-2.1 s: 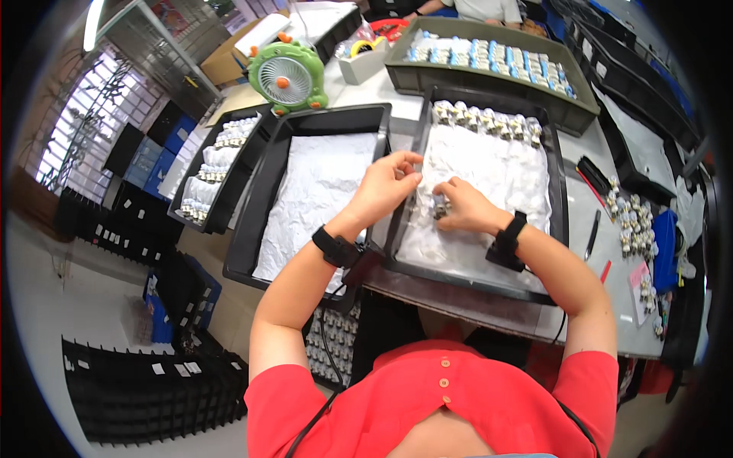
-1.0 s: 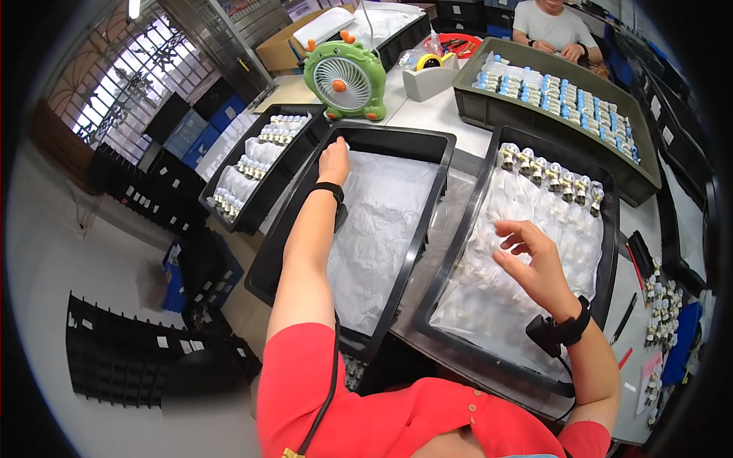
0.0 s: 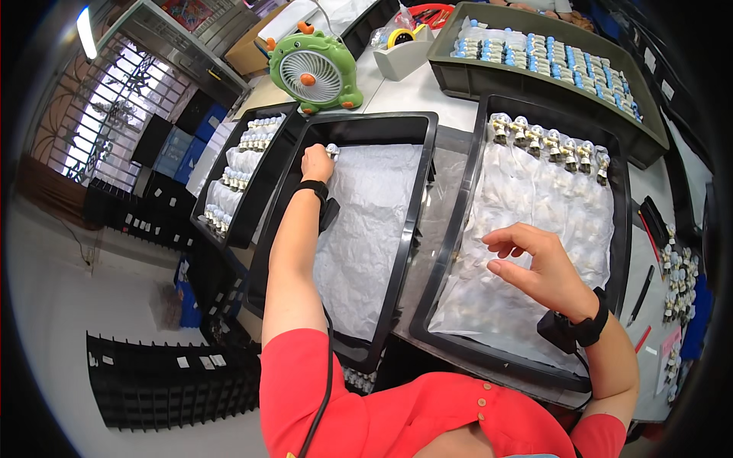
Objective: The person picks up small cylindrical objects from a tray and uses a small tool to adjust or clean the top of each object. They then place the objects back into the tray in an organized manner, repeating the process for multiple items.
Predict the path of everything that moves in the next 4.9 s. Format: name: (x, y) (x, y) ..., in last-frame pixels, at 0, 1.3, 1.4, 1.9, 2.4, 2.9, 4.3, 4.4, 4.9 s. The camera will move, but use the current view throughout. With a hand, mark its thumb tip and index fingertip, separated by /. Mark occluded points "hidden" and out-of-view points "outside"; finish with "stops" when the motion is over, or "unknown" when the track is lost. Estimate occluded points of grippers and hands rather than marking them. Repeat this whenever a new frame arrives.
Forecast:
small white-haired figurine: (331, 151) (363, 149) stops
small white-haired figurine: (569, 152) (569, 147) (571, 150) (566, 144) (572, 132) (498, 219) (498, 270) stops
left hand: (332, 160)/(322, 155) (521, 274)/(529, 256) (514, 271)/(519, 246) (469, 234)/(450, 198) (478, 239)/(468, 201) (470, 240)/(454, 204) (497, 280)/(486, 224) (499, 276)/(488, 220) (477, 255)/(481, 213)
right hand: (495, 265)/(491, 242) (561, 149)/(563, 125) (566, 148)/(571, 119) (562, 154)/(563, 130) (561, 142)/(564, 109) (490, 223)/(500, 178) (487, 282)/(498, 223) (489, 282)/(503, 221) (492, 284)/(508, 217)

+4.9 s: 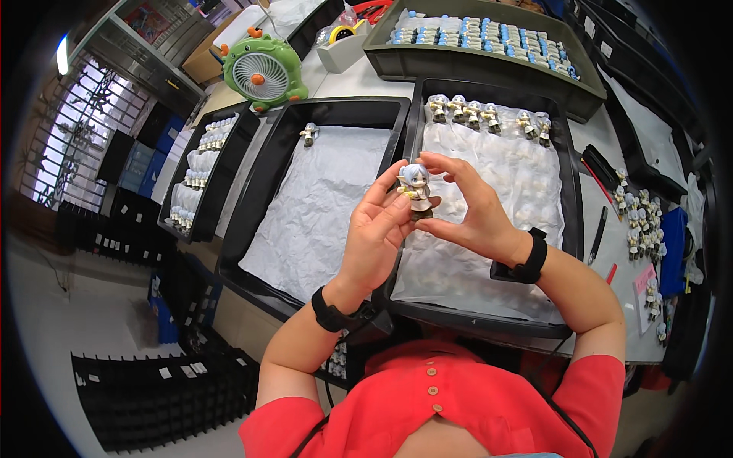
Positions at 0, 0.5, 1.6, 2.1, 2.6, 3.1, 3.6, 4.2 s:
small white-haired figurine: (417, 190) (418, 190) (412, 202) (417, 204) (421, 195) (329, 130) (324, 126) hidden
left hand: (403, 195)/(406, 163) (400, 192)/(410, 166) (414, 196)/(424, 178) (396, 181)/(436, 172) (410, 194)/(426, 166) (332, 132)/(326, 121) (321, 128)/(317, 125) (358, 127)/(356, 112)
right hand: (426, 224)/(425, 158) (425, 227)/(421, 159) (425, 228)/(415, 177) (419, 245)/(422, 156) (424, 236)/(426, 153) (434, 211)/(442, 131) (450, 189)/(455, 130) (494, 125)/(492, 104)

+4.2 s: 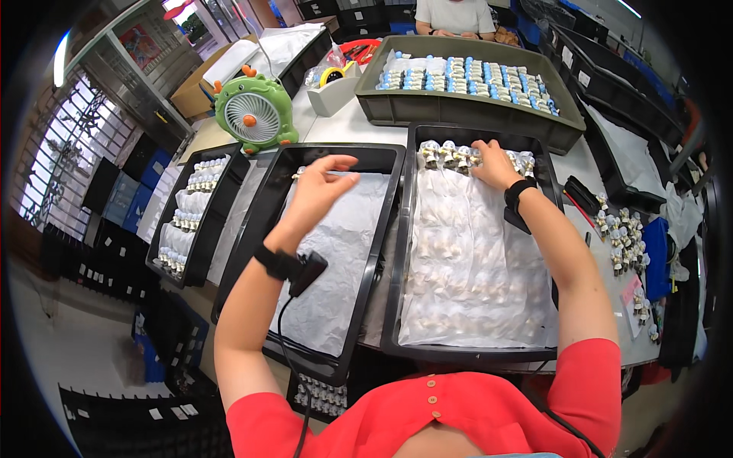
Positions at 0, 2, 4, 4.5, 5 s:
small white-haired figurine: (476, 156) (433, 251) (430, 274) stops
slim black craft knife: (588, 239) (588, 239) (470, 245) (471, 259) (468, 267)
left hand: (355, 179)/(351, 163) (439, 270)/(430, 224) (446, 283)/(449, 257) stops
right hand: (478, 166)/(475, 146) (435, 232)/(423, 236) (467, 249)/(447, 218) (470, 269)/(446, 246) (472, 275)/(445, 251)

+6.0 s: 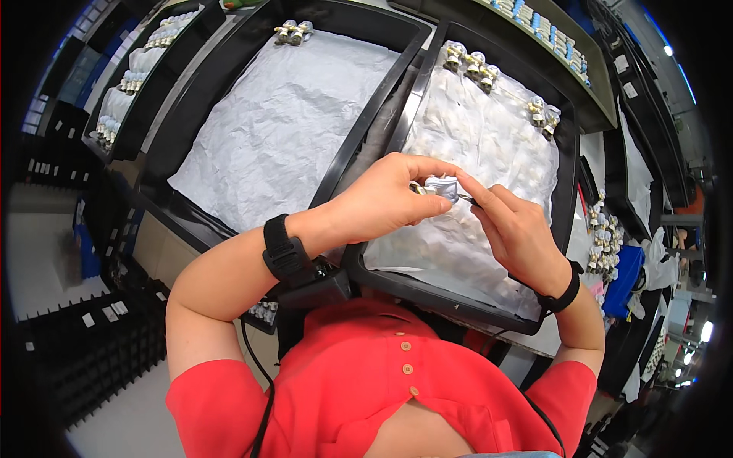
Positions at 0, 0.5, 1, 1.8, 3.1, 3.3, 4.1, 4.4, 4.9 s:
slim black craft knife: (474, 203) (474, 203) (474, 205) (475, 205) (475, 206) (476, 207) (500, 195) (486, 195) (473, 198)
right hand: (479, 214)/(462, 170) (478, 214)/(461, 169) (479, 215)/(462, 176) (479, 216)/(462, 178) (483, 213)/(462, 179) (480, 216)/(461, 182) (489, 205)/(485, 163) (487, 210)/(478, 169) (478, 211)/(464, 172)

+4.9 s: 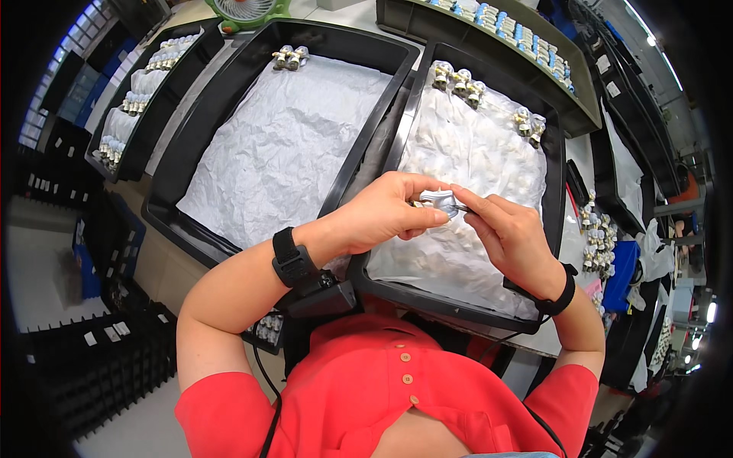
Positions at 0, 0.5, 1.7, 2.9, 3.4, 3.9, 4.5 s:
small white-haired figurine: (435, 204) (435, 204) (444, 211) (480, 199) (482, 187) stops
slim black craft knife: (466, 208) (465, 210) (482, 191) hidden hidden hidden hidden
left hand: (449, 218)/(457, 199) (451, 218)/(459, 198) (447, 228)/(461, 200) (412, 149)/(442, 138) (430, 185)/(436, 141) (434, 182)/(433, 160) (434, 175)/(433, 158)
right hand: (472, 220)/(456, 184) (472, 221)/(456, 188) (479, 204)/(468, 175) (506, 166)/(506, 134) (454, 183)/(450, 151) (452, 182)/(442, 158) (455, 179)/(444, 159)

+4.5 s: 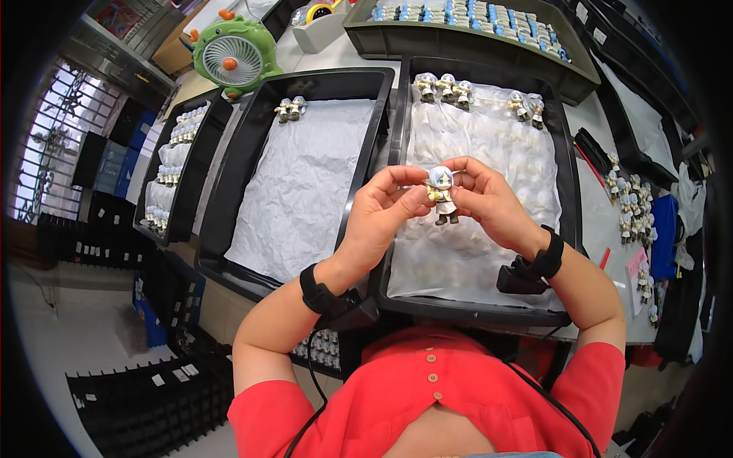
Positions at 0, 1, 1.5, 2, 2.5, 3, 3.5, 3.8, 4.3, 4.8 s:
small white-haired figurine: (441, 194) (446, 182) (419, 199) (343, 106) (373, 111) stops
small white-haired figurine: (464, 94) (464, 94) (464, 94) (464, 94) (464, 94) (463, 91) (442, 99) (439, 131) (433, 150) (431, 159)
left hand: (423, 191)/(423, 175) (418, 189)/(414, 171) (416, 193)/(410, 170) (365, 102)/(350, 103) (378, 112)/(374, 110) (364, 97)/(353, 90) (421, 139)/(403, 84) (437, 160)/(422, 101) (435, 164)/(423, 117) (434, 176)/(424, 138)
right hand: (450, 188)/(437, 171) (434, 215)/(435, 156) (425, 234)/(423, 169) (444, 200)/(438, 169) (453, 183)/(443, 178) (459, 109)/(469, 82) (440, 136)/(438, 72) (437, 173)/(440, 98) (436, 190)/(437, 115) (430, 198)/(429, 127)

